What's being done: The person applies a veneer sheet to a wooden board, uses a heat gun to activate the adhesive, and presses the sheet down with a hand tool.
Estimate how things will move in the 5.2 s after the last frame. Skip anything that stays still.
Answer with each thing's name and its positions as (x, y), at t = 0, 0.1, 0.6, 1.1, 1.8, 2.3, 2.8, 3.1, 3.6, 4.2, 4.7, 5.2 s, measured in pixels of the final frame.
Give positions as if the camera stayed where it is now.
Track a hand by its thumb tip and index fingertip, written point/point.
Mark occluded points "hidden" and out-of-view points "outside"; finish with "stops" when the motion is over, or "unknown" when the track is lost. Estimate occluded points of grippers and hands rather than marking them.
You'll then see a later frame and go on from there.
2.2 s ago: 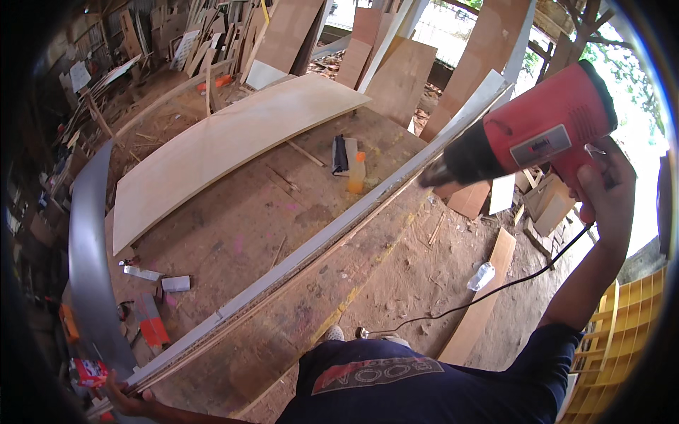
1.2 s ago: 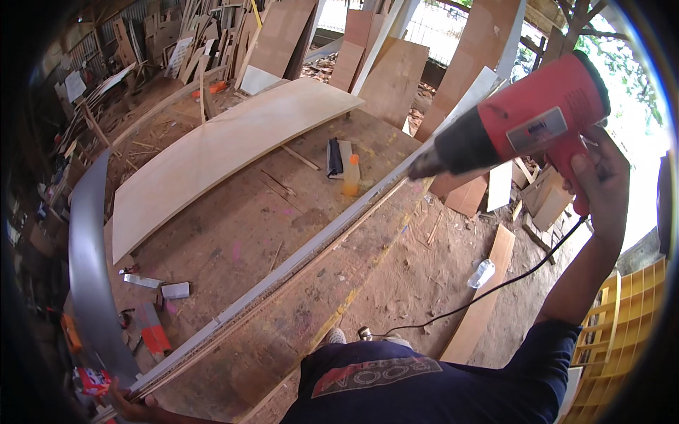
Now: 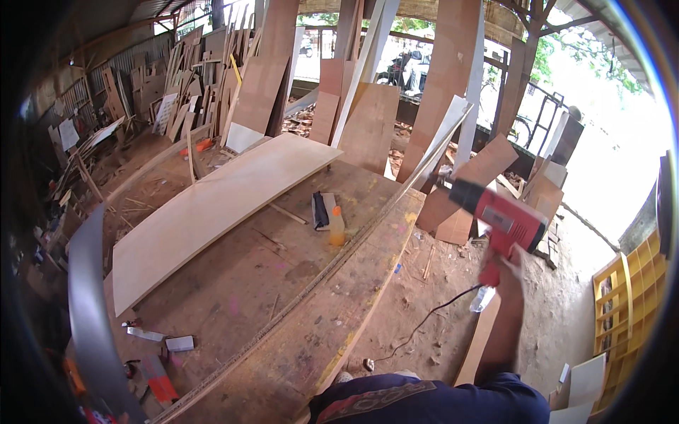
red heat gun: (499, 213) (472, 235) (458, 252) (403, 288) (263, 385) (266, 391) (261, 376) (261, 376) hidden hidden hidden hidden
long plywood board with white veneer: (318, 278) (312, 278) (316, 275) (306, 295) (260, 341) (255, 349) (302, 297) (311, 257) (341, 259) (324, 276) (330, 274) (338, 259)
left hand: outside/(122, 420) outside/(119, 422) outside/(116, 416) outside/(113, 415) outside/(124, 420) outside/(126, 423) outside/(105, 411) outside (327, 295)/(297, 296) (332, 303)/(323, 302) (330, 303)/(326, 303) (327, 306)/(318, 304)
right hand: (491, 252)/(493, 235) (466, 268)/(468, 252) (451, 270)/(454, 271) (413, 305)/(415, 292) (283, 386)/(280, 387) (279, 382)/(276, 376) (373, 302)/(356, 287) (384, 193)/(383, 165) (404, 217)/(394, 200) (368, 247)/(350, 250) (362, 255)/(339, 249) (375, 245)/(358, 247)

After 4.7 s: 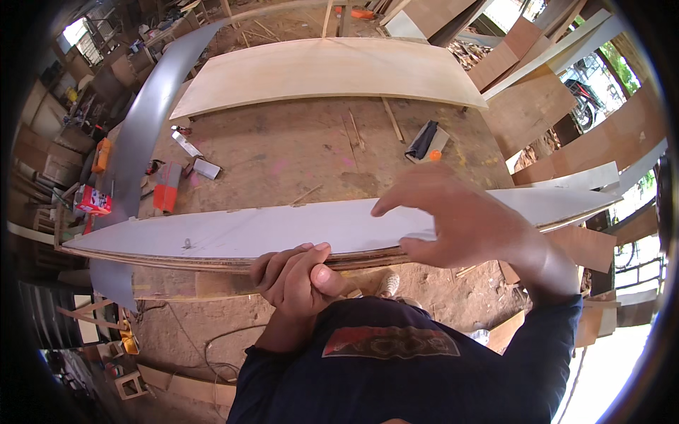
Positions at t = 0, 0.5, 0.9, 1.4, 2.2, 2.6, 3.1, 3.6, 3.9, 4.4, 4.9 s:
long plywood board with white veneer: (350, 231) (376, 221) (379, 218) (378, 216) (378, 219) (373, 228) (372, 226) (379, 222) stops
left hand: (313, 264)/(320, 253) (308, 263)/(310, 249) (307, 258)/(308, 243) (303, 254)/(308, 242) (307, 263)/(309, 250) (314, 303)/(314, 282) (313, 293)/(313, 273) (313, 287)/(310, 266) (311, 286)/(308, 265) (311, 289)/(313, 268) (312, 292)/(313, 271)
right hand: (405, 242)/(390, 212) (429, 245)/(411, 229) (449, 262)/(423, 219) (441, 263)/(406, 209) (457, 265)/(434, 199) (457, 302)/(417, 245) (456, 295)/(420, 238) (449, 290)/(426, 242) (447, 285)/(424, 232) (452, 204)/(457, 198) (456, 188)/(474, 204)

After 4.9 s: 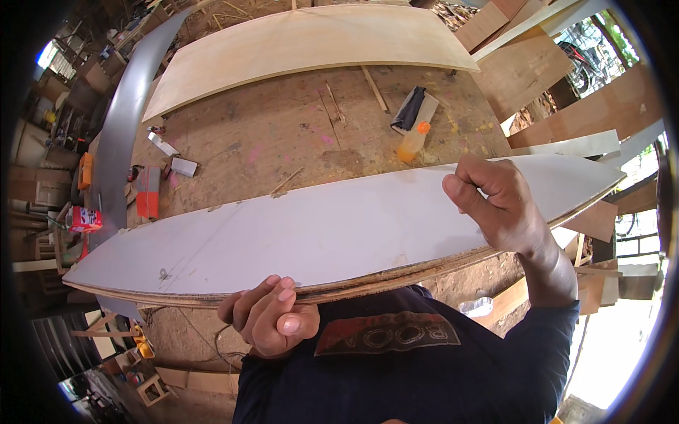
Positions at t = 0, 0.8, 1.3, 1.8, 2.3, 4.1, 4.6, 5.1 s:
red heat gun: hidden hidden hidden hidden hidden (182, 267) (218, 250) (225, 261)
long plywood board with white veneer: (350, 230) (348, 235) (345, 240) (347, 231) (350, 229) (181, 189) (172, 212) (183, 223)
left hand: (280, 323)/(281, 294) (281, 316)/(280, 290) (284, 315)/(280, 290) (278, 312)/(279, 287) (274, 311)/(276, 283) (337, 131)/(323, 99) (270, 248)/(247, 247) (253, 261)/(235, 262)
right hand: (446, 181)/(470, 198) (445, 203)/(443, 189) (425, 274)/(394, 216) (422, 262)/(402, 208) (429, 237)/(417, 188) (167, 176)/(170, 120) (159, 174)/(156, 116) (157, 181)/(150, 130)

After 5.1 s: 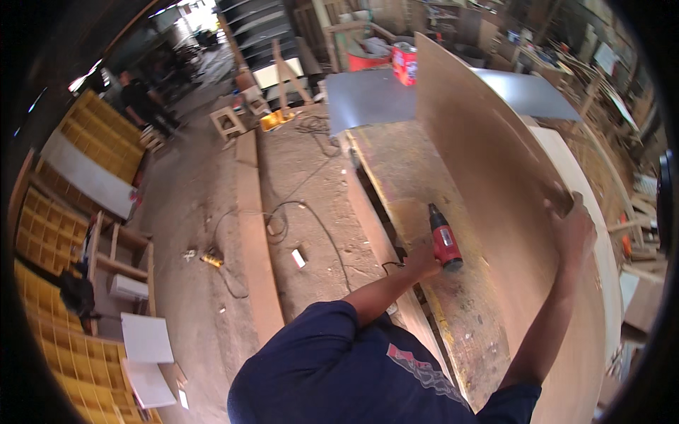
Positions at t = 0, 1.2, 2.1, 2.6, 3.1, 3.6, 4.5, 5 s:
red heat gun: (443, 242) (363, 110) (380, 109) (372, 107) stops
long plywood board with white veneer: (515, 223) (502, 208) (505, 247) (537, 347) (527, 369) (487, 388) (468, 370) (472, 365)
left hand: (436, 264)/(432, 246) (362, 106)/(368, 116) (392, 113)/(386, 113) (543, 210)/(542, 203) (516, 193)/(507, 191) (419, 215)/(424, 202) (387, 256)/(382, 253) (394, 274)/(388, 269)
right hand: (551, 205)/(575, 193) (556, 238)/(575, 240) (529, 215)/(556, 236) (526, 234)/(563, 224) outside unknown

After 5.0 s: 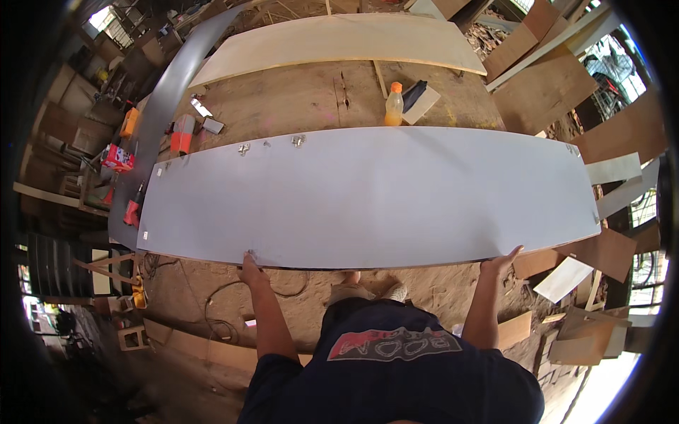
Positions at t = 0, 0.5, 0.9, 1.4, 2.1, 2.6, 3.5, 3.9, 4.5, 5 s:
red heat gun: (132, 210) (132, 210) (132, 210) (132, 210) (132, 210) (132, 210) (132, 210) (140, 205) (132, 211) (116, 229)
long plywood board with white veneer: (369, 197) (343, 203) (341, 202) (337, 192) (295, 200) stops
left hand: (245, 252)/(244, 254) (264, 253)/(264, 255) (266, 253)/(267, 258) (294, 317)/(295, 322) (255, 352)/(256, 353) (234, 362)/(236, 366) (133, 218)/(128, 212) (146, 213)/(143, 206) (138, 222)/(135, 212) (123, 242)/(121, 227)
right hand: (523, 246)/(511, 237) (521, 246)/(504, 235) (522, 239)/(506, 232) (500, 246)/(485, 242) (262, 277)/(266, 265) (199, 212)/(215, 191) (186, 224)/(190, 211) (175, 253)/(185, 260) (188, 251)/(194, 256) (179, 255)/(188, 262)

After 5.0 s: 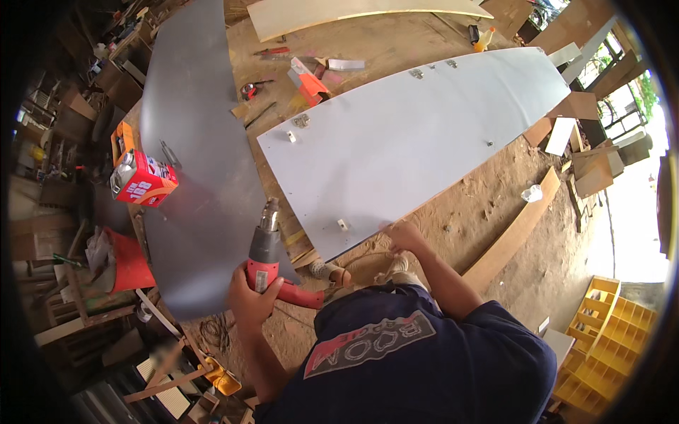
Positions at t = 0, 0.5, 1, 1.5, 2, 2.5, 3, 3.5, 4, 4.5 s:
red heat gun: (263, 263) (431, 220) (517, 180) (513, 107) (482, 100) (487, 109) (481, 112) (511, 100) stops
wooden pressing block with black cloth: (474, 34) (474, 34) (474, 34) (474, 34) (474, 34) (468, 35) (476, 35) (539, 94) (536, 140) (533, 121)
left hand: (279, 281)/(250, 263) (438, 237)/(403, 219) (521, 221)/(498, 179) (502, 126)/(496, 118) (473, 116)/(468, 111) (486, 123)/(479, 125) (486, 128)/(479, 135) (534, 99)/(523, 95) (524, 140)/(524, 148) (532, 135)/(523, 119)
right hand: (380, 226)/(386, 232) (438, 264)/(437, 239) (498, 212)/(507, 186) (511, 164)/(513, 131) (523, 94)/(522, 90) (469, 41)/(463, 29) (479, 33)/(471, 25) (542, 99)/(530, 87) (539, 151)/(533, 132) (531, 128)/(524, 118)

